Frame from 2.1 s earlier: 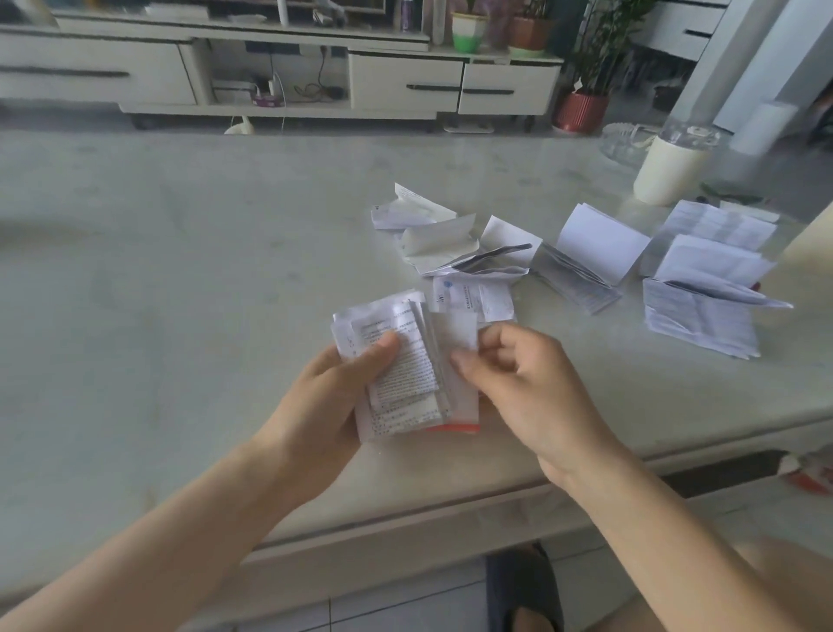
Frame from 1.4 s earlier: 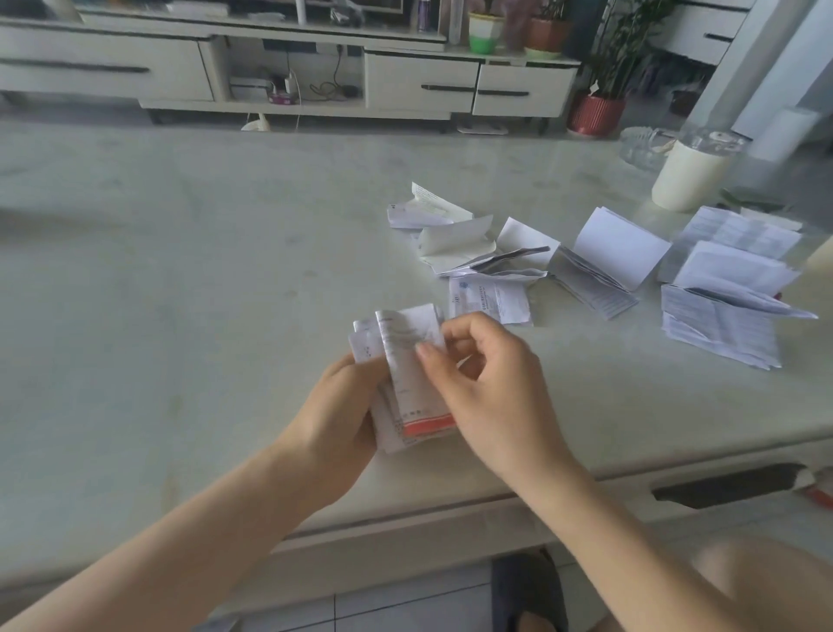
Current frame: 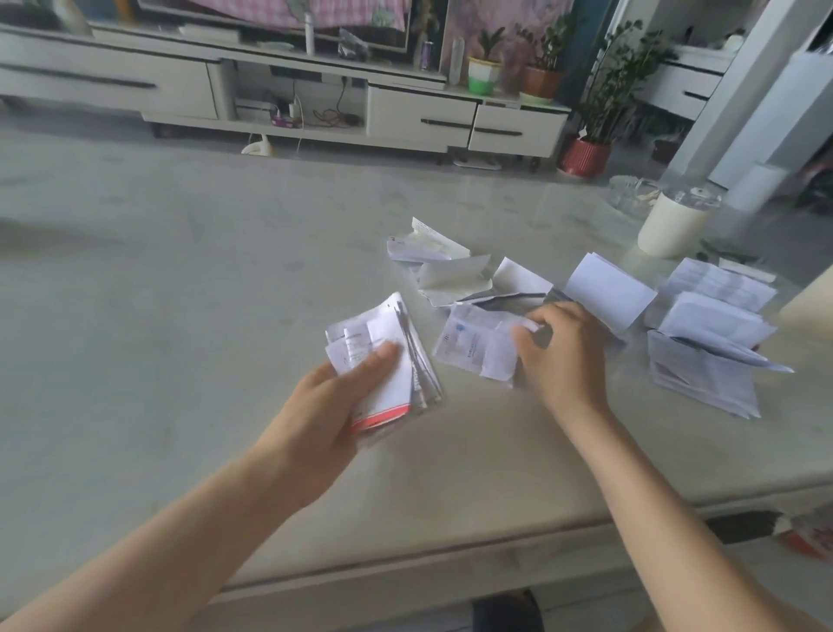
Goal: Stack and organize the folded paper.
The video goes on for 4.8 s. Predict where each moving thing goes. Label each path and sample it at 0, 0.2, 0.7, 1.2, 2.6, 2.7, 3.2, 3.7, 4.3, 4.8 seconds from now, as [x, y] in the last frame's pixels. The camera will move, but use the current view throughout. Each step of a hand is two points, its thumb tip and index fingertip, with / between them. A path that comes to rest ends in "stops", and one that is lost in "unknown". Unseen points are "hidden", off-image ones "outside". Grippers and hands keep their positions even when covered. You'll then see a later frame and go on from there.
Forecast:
stack of folded papers: [384, 365] [367, 342] [374, 369] [399, 381] [419, 394] [420, 389] [418, 357] [361, 349] [364, 345] [366, 325]
white leaflet with wide red band: [374, 375] [361, 364] [351, 388] [394, 394] hidden hidden [411, 365] [356, 359] [358, 355] [358, 334]
folded leaflet with blue logo: [479, 343] [472, 363] [430, 352] [461, 349] hidden hidden hidden hidden hidden hidden
blank cream folded paper: [453, 279] [453, 279] [453, 279] [453, 279] [453, 279] [453, 279] [453, 279] [453, 279] [441, 281] [427, 329]
thin densely printed folded sheet: [501, 301] [522, 309] [491, 315] stops
left hand: [399, 352]/[418, 354] [375, 324]/[400, 314] [384, 340]/[430, 342] [412, 362]/[443, 370] [426, 409]/[431, 395] [431, 405]/[429, 395] [413, 343]/[453, 347] [365, 339]/[386, 332] [364, 339]/[390, 329] [366, 311]/[406, 299]
right hand: [520, 330]/[522, 329] [541, 339]/[541, 346] [443, 380]/[427, 395] [461, 350]/[459, 299] [426, 407]/[440, 391] [430, 407]/[455, 402] [437, 365]/[430, 381] [521, 355]/[519, 371] [475, 272]/[459, 271] [423, 306]/[393, 316]

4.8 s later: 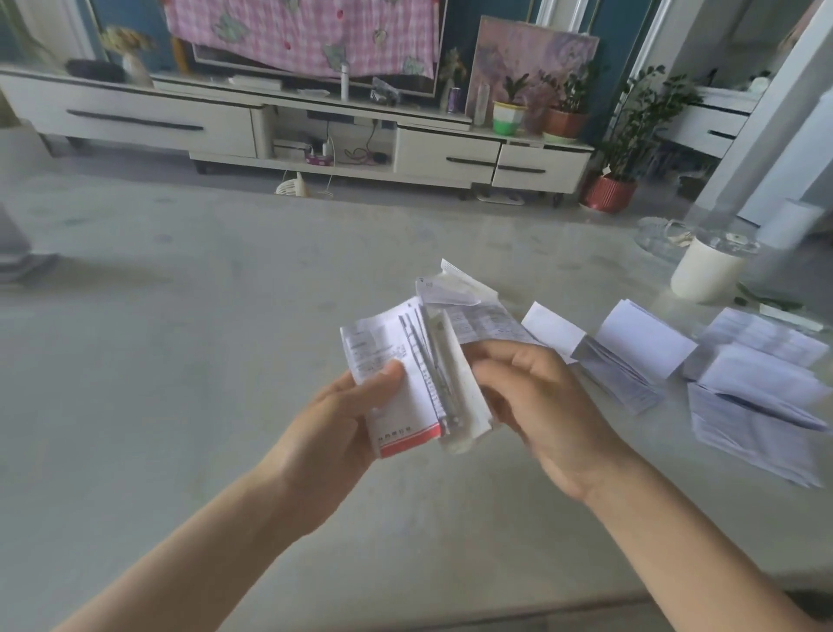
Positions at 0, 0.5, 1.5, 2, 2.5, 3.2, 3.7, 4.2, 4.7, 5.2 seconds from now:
stack of folded papers: [401, 378] [382, 382] [370, 371] [370, 390] [398, 383] [397, 388] [402, 386] [399, 396] [401, 401] [387, 394]
blank cream folded paper: [462, 384] [456, 357] [372, 371] [363, 407] [376, 403] [386, 403] [399, 399] [400, 413] [397, 410] [385, 398]
thin densely printed folded sheet: [484, 324] [484, 324] [484, 324] [484, 324] [469, 362] [456, 361] hidden hidden hidden hidden
beige printed folded leaflet: hidden hidden hidden hidden hidden [525, 365] [525, 365] [525, 365] [500, 374] [504, 365]
left hand: [403, 365]/[441, 352] [389, 371]/[406, 364] [386, 377]/[417, 387] [357, 354]/[380, 363] [386, 356]/[435, 378] [389, 352]/[425, 355] [418, 381]/[367, 339] [411, 394]/[409, 404] [405, 398]/[417, 398] [389, 386]/[400, 381]
right hand: [458, 360]/[428, 369] [469, 344]/[483, 306] [393, 386]/[401, 352] [531, 389]/[519, 411] [478, 347]/[481, 340] [455, 356]/[439, 358] [403, 379]/[411, 363] [466, 375]/[462, 363] [534, 370]/[519, 363] [508, 354]/[501, 352]

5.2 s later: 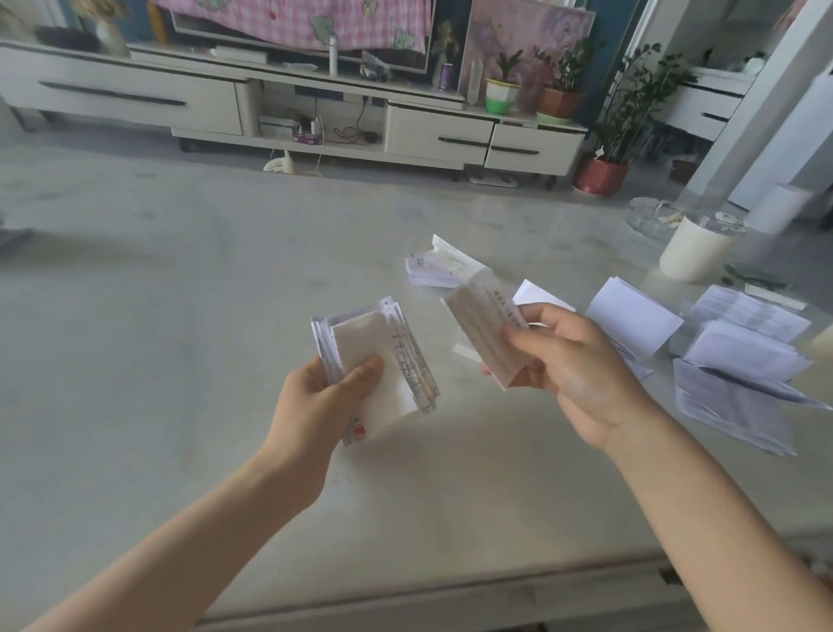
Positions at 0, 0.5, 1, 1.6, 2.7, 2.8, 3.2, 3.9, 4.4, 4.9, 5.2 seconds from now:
stack of folded papers: [376, 367] [362, 377] [357, 368] [366, 378] [366, 380] [364, 379] [371, 382] [363, 371] [383, 375] [375, 378] [369, 369]
beige printed folded leaflet: [491, 328] [383, 363] [355, 371] [363, 390] [364, 390] [365, 389] [379, 397] hidden hidden hidden hidden
small instruction card with diagram: [467, 353] [467, 353] [467, 353] [467, 353] [472, 344] [458, 356] [483, 389] [368, 376] [381, 391] [371, 393] [364, 381]
small white half-folded paper: [539, 297] [539, 297] [539, 297] [539, 297] [539, 297] [539, 297] [539, 297] [539, 297] [539, 297] [539, 297] [493, 328]
left hand: [378, 359]/[389, 355] [393, 377]/[407, 378] [382, 355]/[387, 348] [394, 359]/[412, 370] [346, 353]/[363, 361] [345, 353]/[364, 360] [354, 355]/[371, 362] [378, 337]/[410, 355] [396, 374]/[399, 352] [387, 365]/[388, 359] [378, 351]/[383, 342]
right hand: [497, 327]/[490, 325] [403, 361]/[409, 376] [404, 369]/[399, 356] [406, 360]/[403, 385] [494, 355]/[486, 353] [474, 353]/[472, 358] [470, 373]/[487, 373] [391, 356]/[394, 339] [387, 390]/[401, 364] [527, 321]/[530, 311] [521, 303]/[512, 299]

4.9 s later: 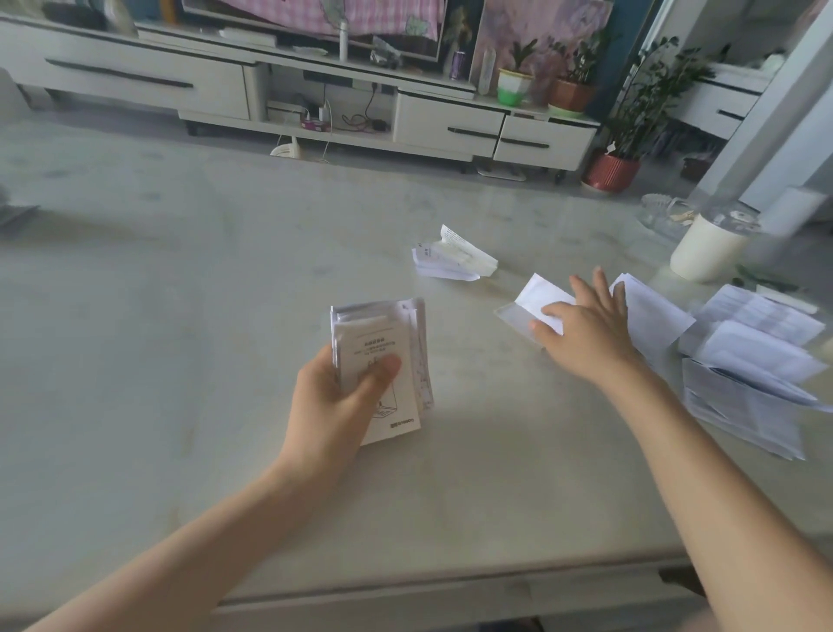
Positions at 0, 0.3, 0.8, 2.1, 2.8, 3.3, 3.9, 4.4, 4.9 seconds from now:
stack of folded papers: [381, 367] [375, 358] [348, 362] [372, 355] [344, 317] [363, 329] [332, 341] [331, 348] [369, 341]
small instruction card with diagram: [377, 382] [371, 369] [349, 373] hidden hidden hidden hidden hidden hidden
small white half-folded paper: [536, 306] [507, 319] [404, 357] [370, 373] [332, 329] [340, 347] [328, 348] hidden hidden
printed leaflet with thin red line: [442, 265] [442, 265] [442, 265] [442, 265] [432, 278] [429, 338] [458, 306] [359, 348] [366, 349]
left hand: [394, 355]/[395, 348] [385, 340]/[390, 331] [368, 363]/[384, 357] [370, 327]/[382, 328] [336, 289]/[367, 283] [354, 305]/[395, 309] [333, 308]/[346, 308] [357, 332]/[395, 334] [377, 311]/[390, 311]
right hand: [535, 315]/[539, 305] [531, 297]/[522, 292] [361, 374]/[381, 365] [419, 320]/[428, 300] [444, 284]/[450, 268] [402, 326]/[418, 306] [460, 287]/[456, 276] [362, 332]/[361, 299] [371, 334]/[405, 285]

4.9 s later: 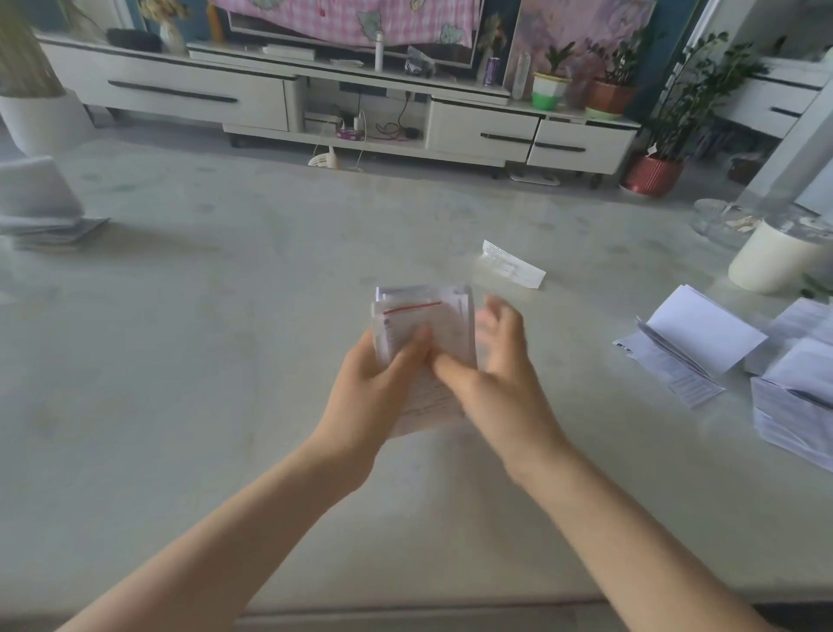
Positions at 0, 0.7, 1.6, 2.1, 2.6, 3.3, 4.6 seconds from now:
stack of folded papers: [423, 354] [434, 364] [386, 343] [379, 323] [362, 315] [374, 334] [438, 353]
printed leaflet with thin red line: [419, 362] [444, 378] [389, 350] [380, 324] [360, 316] [376, 337] hidden
narrow cream folded slip: [513, 266] [513, 266] [513, 266] [513, 266] [496, 258] [423, 310] [440, 368]
left hand: [434, 325]/[446, 325] [446, 391]/[457, 347] [384, 303]/[412, 315] [339, 276]/[420, 302] [373, 304]/[381, 289] [394, 322]/[405, 310] [451, 365]/[458, 378]
right hand: [425, 347]/[457, 298] [430, 395]/[445, 337] [388, 356]/[396, 330] [420, 306]/[389, 323] [507, 266]/[506, 277] [421, 304]/[436, 277] [476, 360]/[481, 320]

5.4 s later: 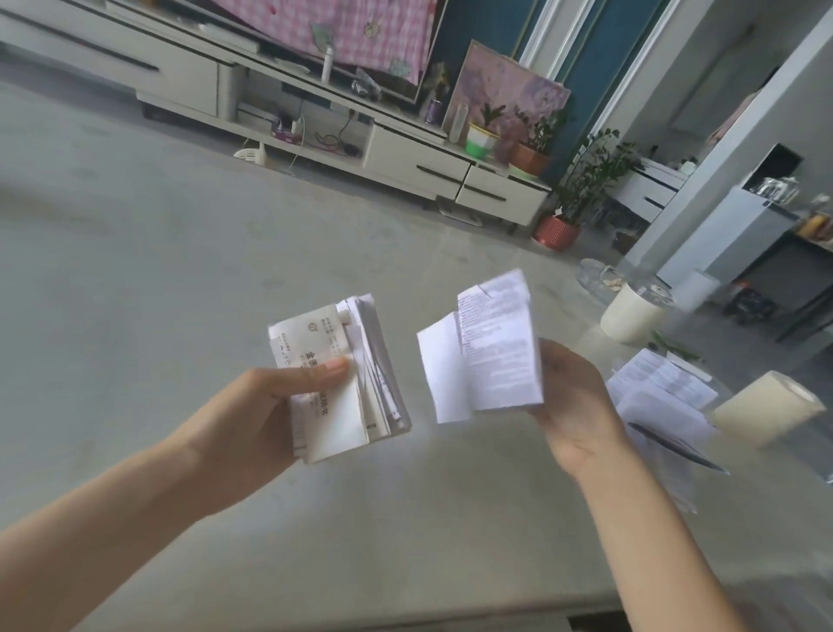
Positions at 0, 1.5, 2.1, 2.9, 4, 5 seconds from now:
stack of folded papers: [341, 378] [368, 385] [389, 404] [447, 382] [581, 394] [592, 417]
narrow cream folded slip: [319, 384] [358, 395] [386, 418] [448, 395] [583, 407] [584, 429]
large pale lavender folded paper: [484, 349] [380, 349] hidden hidden hidden hidden
large multi-fold printed sheet: [672, 459] [672, 459] [672, 459] [672, 459] [672, 459] [635, 423]
left hand: [363, 373]/[376, 362] [356, 411]/[347, 383] [421, 438]/[416, 374] [472, 346]/[461, 351] [592, 385]/[581, 384] [627, 412]/[617, 400]
right hand: [492, 366]/[494, 342] [357, 406]/[375, 358] [391, 415]/[403, 386] [438, 422]/[461, 393] [579, 414]/[604, 415] [689, 447]/[701, 457]

